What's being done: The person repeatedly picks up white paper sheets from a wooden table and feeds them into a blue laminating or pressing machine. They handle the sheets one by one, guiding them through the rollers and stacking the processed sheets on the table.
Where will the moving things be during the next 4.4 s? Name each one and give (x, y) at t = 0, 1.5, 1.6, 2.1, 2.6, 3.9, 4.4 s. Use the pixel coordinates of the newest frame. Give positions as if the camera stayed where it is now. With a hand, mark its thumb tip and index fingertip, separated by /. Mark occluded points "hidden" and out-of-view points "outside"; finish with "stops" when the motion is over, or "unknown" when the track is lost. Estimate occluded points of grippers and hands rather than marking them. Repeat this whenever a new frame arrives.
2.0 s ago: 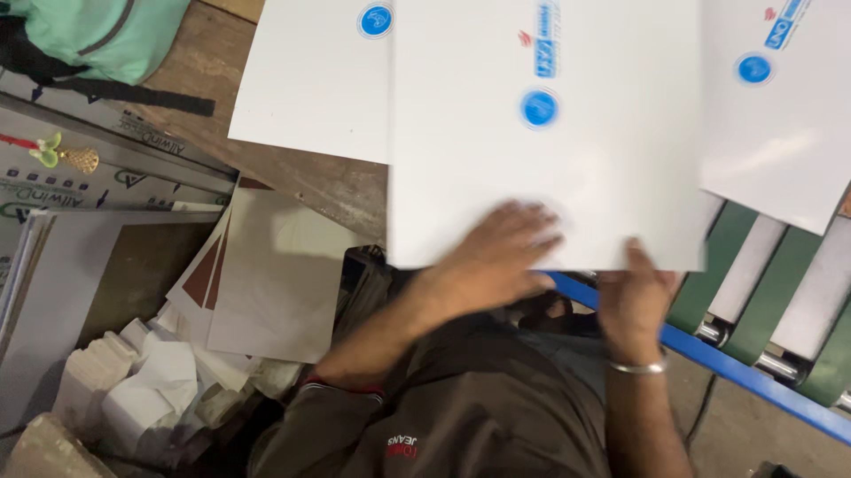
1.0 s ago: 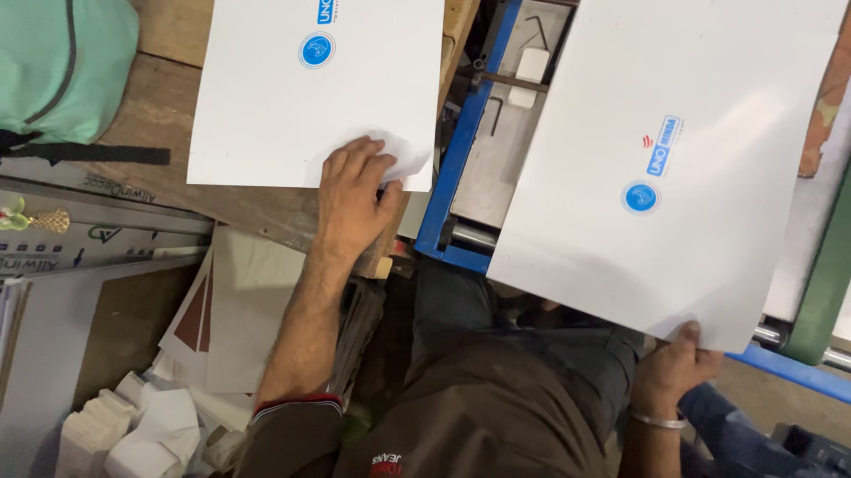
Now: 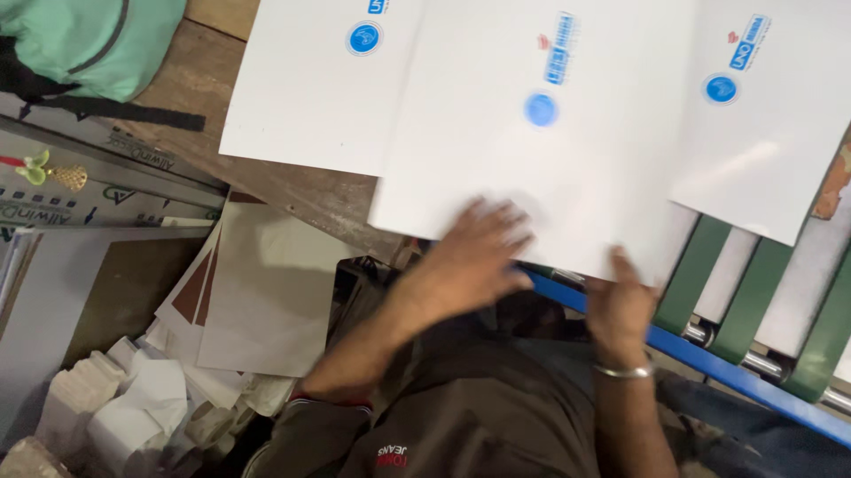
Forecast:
white sheet with blue logo: (543, 93) (739, 130) (739, 130) (739, 130) (739, 130) hidden hidden
white sheet with blue logo: (332, 50) (365, 33) (364, 30) (552, 100) (720, 176) (783, 86) (783, 86)
white sheet with blue logo: hidden hidden hidden (359, 36) (359, 36) (372, 28) (590, 109)
left hand: (525, 287)/(527, 236) (399, 146)/(400, 130) (380, 124)/(383, 126) (523, 270)/(528, 221) (433, 166)/(432, 151) (400, 140)/(401, 136) (472, 220)/(465, 179)
right hand: (628, 257)/(630, 253) (687, 301)/(674, 291) (653, 294)/(642, 283) (630, 247)/(643, 234) (749, 324)/(750, 318) (629, 266)/(619, 248) (678, 266)/(676, 267)

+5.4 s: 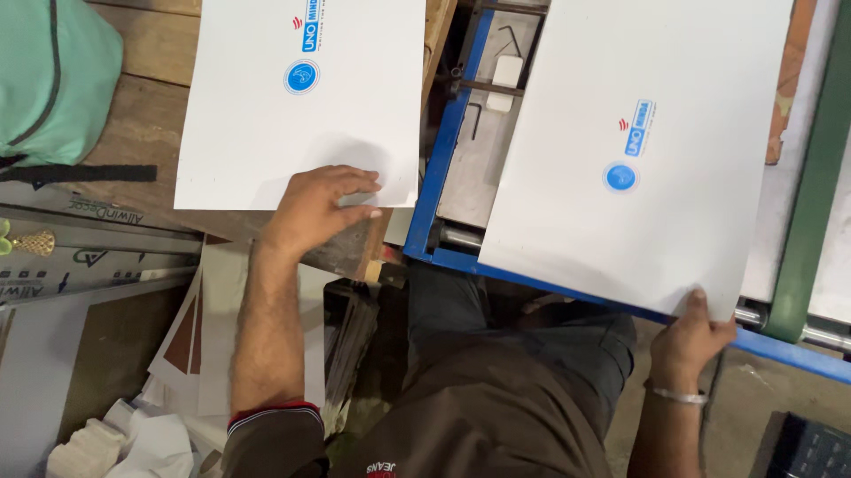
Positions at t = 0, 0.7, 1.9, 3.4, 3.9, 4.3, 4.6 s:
white sheet with blue logo: (630, 149) (636, 64) (636, 64) hidden hidden hidden hidden
white sheet with blue logo: (306, 64) (322, 79) (631, 174) (669, 20) (669, 20) hidden hidden
white sheet with blue logo: hidden (183, 132) (300, 60) (554, 121) (619, 172) (629, 141) (588, 73)
left hand: (378, 212)/(377, 187) (425, 222)/(427, 205) (367, 183)/(360, 189) (383, 207)/(380, 184) (384, 195)/(379, 176) (380, 199)/(374, 175) (338, 167)/(340, 157)
right hand: (699, 292)/(702, 289) (534, 257)/(524, 234) (686, 323)/(698, 308) (695, 250)/(700, 239) (696, 328)/(711, 313) (703, 281)/(710, 282) (630, 264)/(622, 253)

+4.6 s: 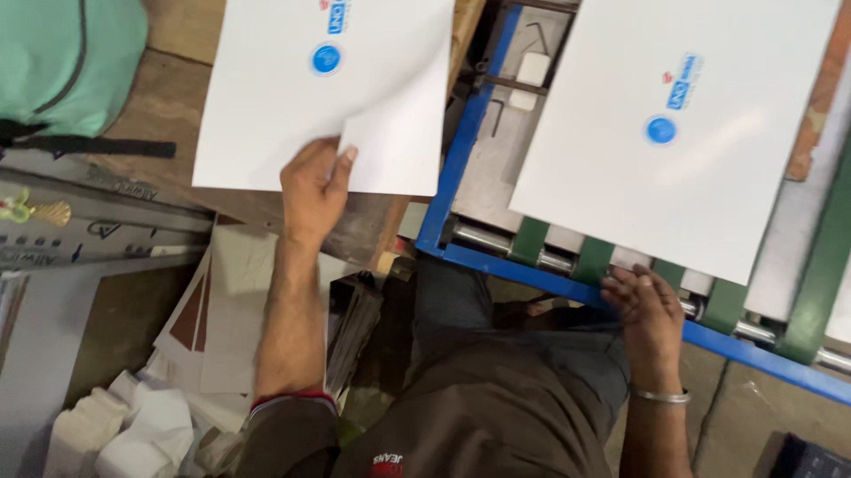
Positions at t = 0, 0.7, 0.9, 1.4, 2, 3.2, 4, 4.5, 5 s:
white sheet with blue logo: (328, 50) (529, 132) (628, 138) (660, 179) (666, 121) (666, 121) hidden hidden hidden
white sheet with blue logo: hidden (311, 57) (311, 57) (311, 57) (327, 52) (663, 160) (667, 144) (725, 69) (725, 69)
white sheet with blue logo: hidden hidden hidden hidden hidden (326, 50) (339, 46) (347, 58) (541, 122)
left hand: (359, 156)/(361, 147) (451, 232)/(439, 187) (399, 194)/(408, 160) (413, 206)/(411, 180) (383, 194)/(385, 176) (397, 196)/(393, 176) (394, 187)/(395, 173) (366, 161)/(365, 164) (446, 238)/(441, 198)
right hand: (645, 274)/(637, 261) (650, 253)/(654, 237) (736, 281)/(742, 264) (720, 341)/(731, 326) (686, 274)/(673, 264) (735, 310)/(738, 300) (704, 286)/(699, 278) (595, 263)/(585, 243) (644, 265)/(656, 248)

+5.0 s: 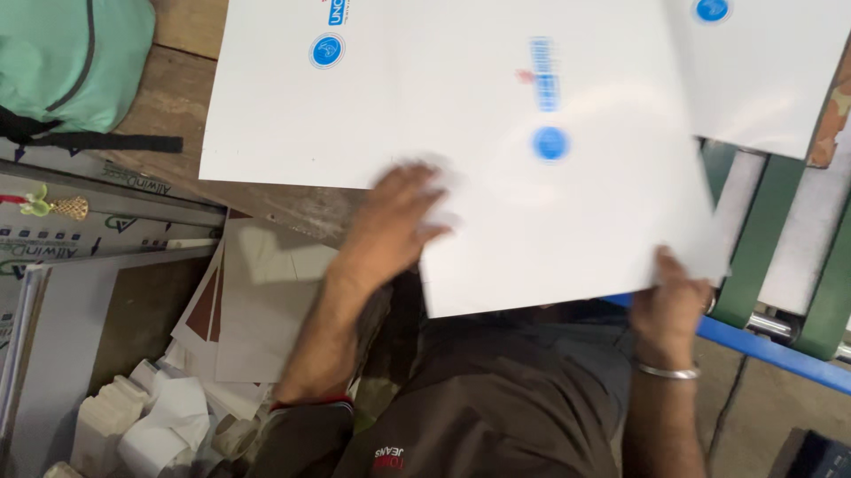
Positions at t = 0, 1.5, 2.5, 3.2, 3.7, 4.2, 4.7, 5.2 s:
white sheet with blue logo: (548, 117) (684, 81) hidden hidden hidden hidden hidden hidden
white sheet with blue logo: (319, 48) (330, 43) (695, 164) (686, 132) (684, 56) (684, 56) (684, 56) hidden
white sheet with blue logo: hidden hidden (339, 45) (339, 41) (396, 77) (608, 127) (677, 177) (673, 149)
white sheet with blue logo: hidden hidden hidden hidden (233, 84) (233, 84) (342, 45) (340, 44)
left hand: (451, 234)/(445, 195) (364, 153)/(368, 136) (408, 176)/(406, 165) (407, 181)/(403, 155) (478, 225)/(487, 200) (418, 201)/(413, 165) (409, 174)/(406, 153) (406, 179)/(397, 148)
right hand: (654, 262)/(666, 245) (628, 261)/(616, 246) (760, 320)/(772, 308) (756, 275)/(733, 277) (549, 261)/(543, 222) (729, 268)/(743, 247) (725, 344)/(738, 325) (729, 302)/(738, 290)

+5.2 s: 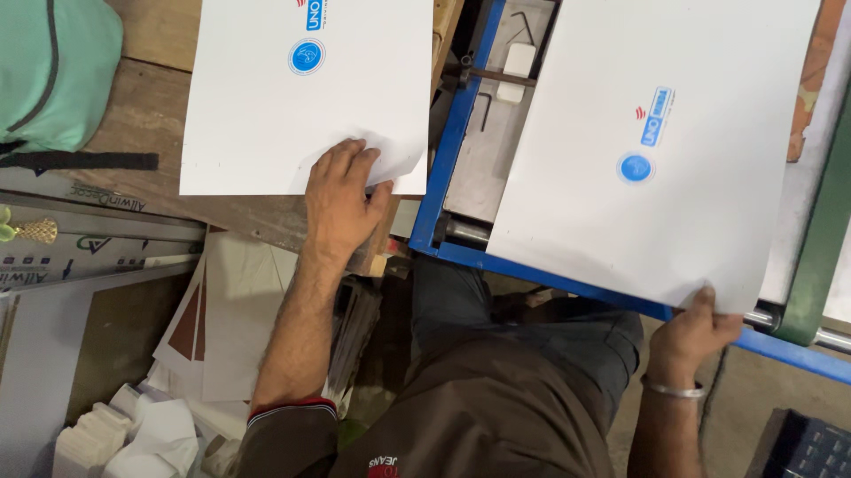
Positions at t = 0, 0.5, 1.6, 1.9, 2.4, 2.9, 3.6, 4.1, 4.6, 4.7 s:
white sheet with blue logo: (646, 141) (658, 75) (658, 75) hidden hidden hidden hidden hidden hidden hidden
white sheet with blue logo: (310, 48) (317, 56) (641, 168) (629, 165) (585, 87) (585, 87) (585, 87) hidden hidden hidden
white sheet with blue logo: hidden hidden (309, 54) (309, 54) (309, 54) (303, 63) (603, 101) (651, 156) (661, 90) (665, 75)
left hand: (384, 181)/(374, 150) (362, 164)/(365, 148) (386, 185)/(384, 164) (378, 184)/(377, 167) (384, 194)/(379, 166) (355, 146)/(358, 140) (394, 201)/(394, 161) (391, 201)/(392, 176) (376, 203)/(380, 188) (374, 199)/(379, 184)
right hand: (707, 287)/(715, 275) (591, 253)/(583, 237) (704, 329)/(719, 311) (683, 322)/(684, 312) (689, 267)/(681, 259) (650, 267)/(647, 254) (699, 245)/(708, 230) (703, 307)/(702, 298) (724, 221)/(727, 211) (719, 213)/(718, 203)

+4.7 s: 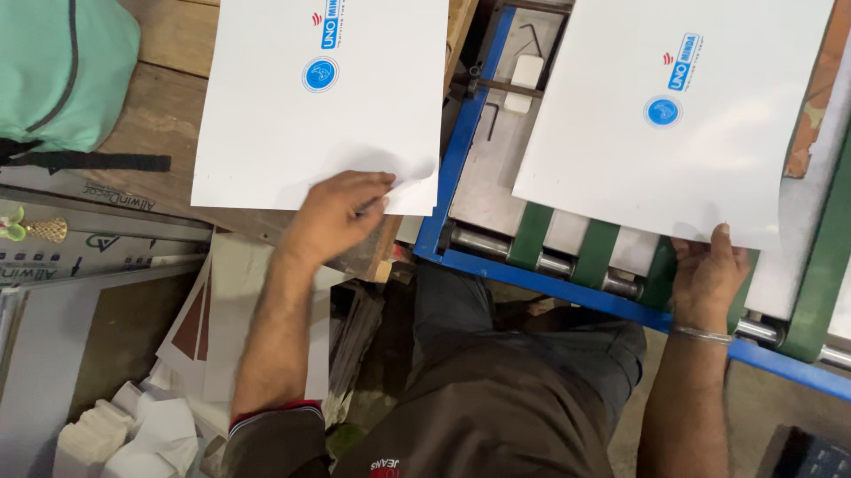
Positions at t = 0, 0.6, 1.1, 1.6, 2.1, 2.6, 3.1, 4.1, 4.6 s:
white sheet with blue logo: (673, 90) (682, 38) hidden hidden hidden hidden hidden hidden hidden
white sheet with blue logo: (323, 61) (405, 78) (630, 125) (639, 156) (649, 80) (649, 80) (649, 80) hidden hidden
white sheet with blue logo: hidden (233, 84) (233, 84) (316, 61) (319, 62) (435, 94) (663, 133) (653, 79) (653, 79)
white sheet with blue logo: hidden hidden hidden hidden hidden (252, 74) (252, 74) (316, 52) (422, 91)
left hand: (384, 205)/(390, 190) (491, 247)/(494, 221) (381, 211)/(388, 187) (383, 196)/(382, 190) (384, 185)/(390, 174) (514, 284)/(512, 239) (395, 198)/(393, 194) (369, 202)/(370, 179) (496, 279)/(503, 231)
right hand: (724, 228)/(723, 217) (529, 252)/(526, 222) (722, 262)/(730, 257) (698, 297)/(694, 299) (647, 266)/(638, 256) (555, 262)/(568, 230) (741, 290)/(753, 274) (674, 269)/(665, 258) (516, 261)/(508, 240)

